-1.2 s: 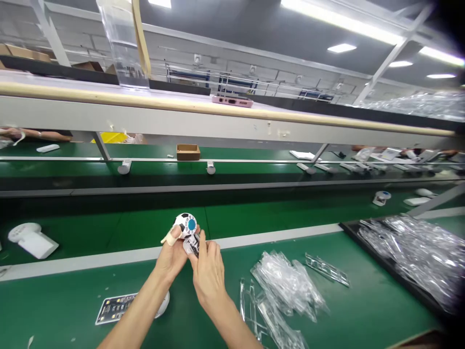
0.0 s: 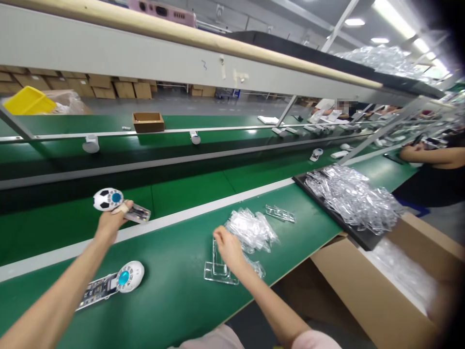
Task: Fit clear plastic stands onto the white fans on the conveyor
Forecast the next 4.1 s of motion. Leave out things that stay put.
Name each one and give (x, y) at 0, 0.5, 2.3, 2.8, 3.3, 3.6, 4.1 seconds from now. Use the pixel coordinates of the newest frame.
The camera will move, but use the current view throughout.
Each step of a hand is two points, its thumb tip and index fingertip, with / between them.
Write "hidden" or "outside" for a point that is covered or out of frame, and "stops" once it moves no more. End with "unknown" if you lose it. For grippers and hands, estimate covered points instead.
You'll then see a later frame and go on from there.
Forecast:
soccer-pattern white fan: (118, 205) (83, 209) (83, 209) hidden hidden hidden hidden
white handheld fan: (116, 283) (113, 297) (187, 245) (217, 227) (164, 208) stops
clear plastic stand: (137, 213) (97, 214) (97, 214) hidden hidden hidden hidden
clear plastic stand: (219, 254) (214, 244) (208, 246) (232, 222) (176, 213) stops
left hand: (135, 203)/(129, 203) (134, 293)/(135, 265) (190, 233)/(188, 229) (199, 229)/(191, 227) (175, 208)/(168, 205) (231, 233)/(222, 225) (228, 228)/(230, 230)
right hand: (212, 234)/(209, 237) (212, 250)/(214, 234) (203, 232)/(197, 223) (215, 213)/(208, 228) (239, 225)/(237, 208) (235, 216)/(235, 213) (240, 217)/(234, 215)

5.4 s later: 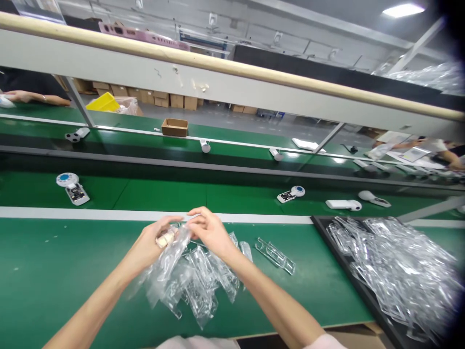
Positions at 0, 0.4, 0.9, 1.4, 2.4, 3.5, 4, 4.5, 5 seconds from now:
bunch of clear plastic bags: (185, 269) (201, 283) (199, 282) (204, 288) (190, 290) (122, 348) (163, 314) (142, 281) (192, 310)
left hand: (181, 235)/(182, 221) (199, 264)/(193, 248) (186, 256)/(192, 255) (201, 263)/(194, 259) (186, 262)/(190, 266) (151, 289)/(159, 271) (184, 260)/(181, 268) (151, 237)/(145, 235) (210, 281)/(201, 280)
right hand: (191, 223)/(189, 216) (205, 253)/(210, 235) (223, 245)/(226, 241) (212, 247)/(222, 233) (219, 252)/(216, 254) (225, 259)/(223, 265) (223, 263)/(219, 265) (226, 263)/(221, 266) (203, 282)/(203, 283)

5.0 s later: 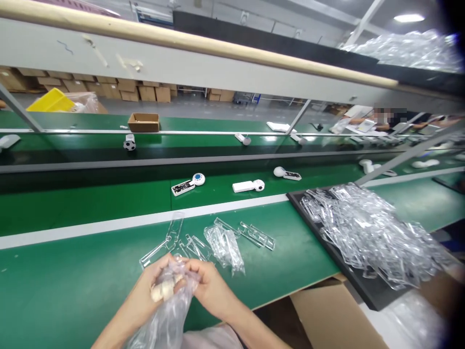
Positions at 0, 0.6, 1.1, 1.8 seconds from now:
bunch of clear plastic bags: (166, 312) (206, 259) (181, 274) (185, 302)
left hand: (185, 278)/(178, 278) (212, 233)/(211, 235) (199, 239)/(194, 240) (203, 256)/(204, 257)
right hand: (177, 281)/(177, 282) (236, 241)/(231, 240) (237, 242)/(239, 240) (228, 258)/(230, 242)

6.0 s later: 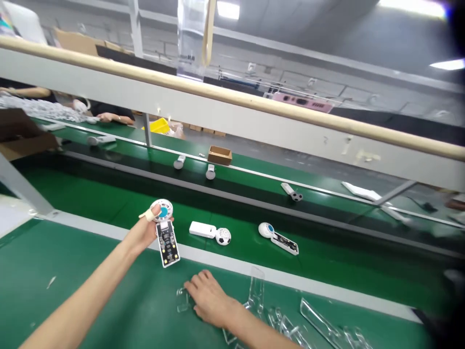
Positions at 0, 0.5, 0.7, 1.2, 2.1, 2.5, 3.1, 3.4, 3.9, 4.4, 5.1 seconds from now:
white handheld fan: (165, 231) (198, 261) (198, 261) (176, 264) (178, 212) stops
soccer-pattern white fan: (211, 233) (211, 233) (211, 233) (211, 233) (170, 220) (170, 214) (209, 246) (212, 254) (215, 270) (246, 242) (235, 246)
white handheld fan: (278, 238) (278, 238) (278, 238) (278, 238) (278, 238) (278, 238) (278, 238) (278, 238) (278, 238) (247, 238) (206, 238)
clear plastic stand: (186, 299) (206, 279) (204, 279) (193, 283) (178, 220) stops
clear plastic stand: (256, 289) (256, 289) (256, 289) (256, 289) (256, 289) (256, 272) (211, 265) (224, 278) (238, 280) (255, 249) (243, 252)
left hand: (163, 206)/(165, 207) (211, 251)/(207, 246) (213, 254)/(206, 246) (198, 272)/(195, 261) (189, 226)/(192, 213) (178, 214)/(177, 203) (201, 229)/(208, 228) (227, 258)/(226, 247) (242, 265)/(233, 253) unknown
right hand: (196, 310)/(184, 287) (209, 291)/(210, 259) (209, 298)/(214, 264) (208, 288)/(207, 265) (278, 308)/(246, 283) (254, 281)/(251, 256) (210, 277)/(222, 247) (223, 287)/(229, 254) (260, 262)/(242, 270) (265, 250)/(264, 251) (245, 308)/(243, 284)

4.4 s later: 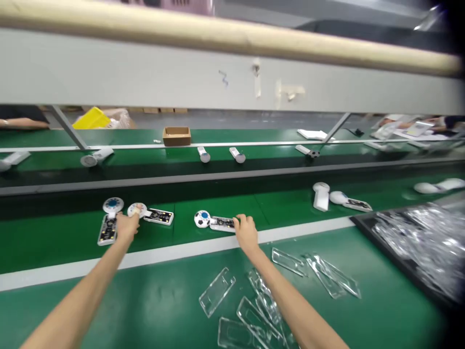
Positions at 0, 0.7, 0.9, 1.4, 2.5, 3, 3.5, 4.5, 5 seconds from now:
soccer-pattern white fan: (214, 222) (195, 236) (195, 236) (195, 236) (195, 236) (195, 236) (195, 236) (195, 236) hidden
white handheld fan: (204, 239) (157, 247) (175, 280) (183, 294) (201, 213) (155, 226) stops
white handheld fan: (321, 196) (321, 196) (321, 196) (321, 196) (321, 196) (301, 204) (303, 204) (313, 263) (264, 271)
clear plastic stand: (224, 225) (201, 242) (201, 242) (201, 242) (201, 242) (201, 242) (201, 242) (201, 242) hidden
clear plastic stand: (217, 292) (208, 292) (199, 279) (192, 299) (203, 225) (155, 234) stops
clear plastic stand: hidden hidden hidden hidden hidden hidden hidden (300, 269) (273, 270)
right hand: (233, 222)/(234, 222) (216, 292)/(212, 268) (196, 292)/(203, 260) (199, 321)/(204, 279) outside/(301, 342) unknown

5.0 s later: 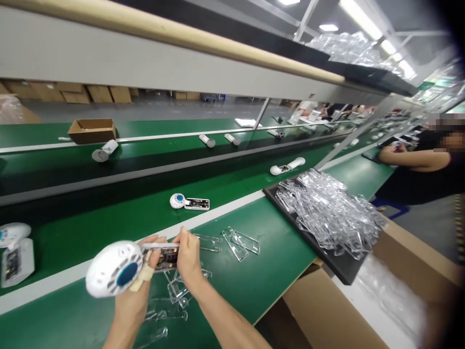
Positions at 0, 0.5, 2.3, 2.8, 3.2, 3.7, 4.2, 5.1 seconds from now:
white handheld fan: (134, 264) (102, 205) hidden hidden hidden hidden hidden hidden
white handheld fan: (189, 203) (189, 203) (206, 257) (160, 220) (142, 216) (123, 210) stops
white handheld fan: (279, 169) (279, 169) (279, 169) (279, 169) (279, 169) (280, 170) (300, 177) (289, 199)
clear plastic stand: (163, 256) (108, 214) hidden hidden hidden hidden hidden hidden
clear plastic stand: (208, 242) (209, 237) (259, 298) (207, 240) (207, 228) (208, 213) (209, 196) (209, 196)
clear plastic stand: (246, 240) (246, 240) (246, 240) (246, 240) (248, 242) (278, 201) (259, 196) (257, 213)
left hand: (161, 247)/(156, 236) (144, 197)/(131, 197) unknown
right hand: (183, 225)/(169, 245) (195, 239)/(199, 241) (265, 269)/(243, 272) (222, 243)/(222, 244) (235, 247)/(234, 239) (279, 205)/(274, 199) (253, 204)/(253, 189) (259, 197)/(253, 210)

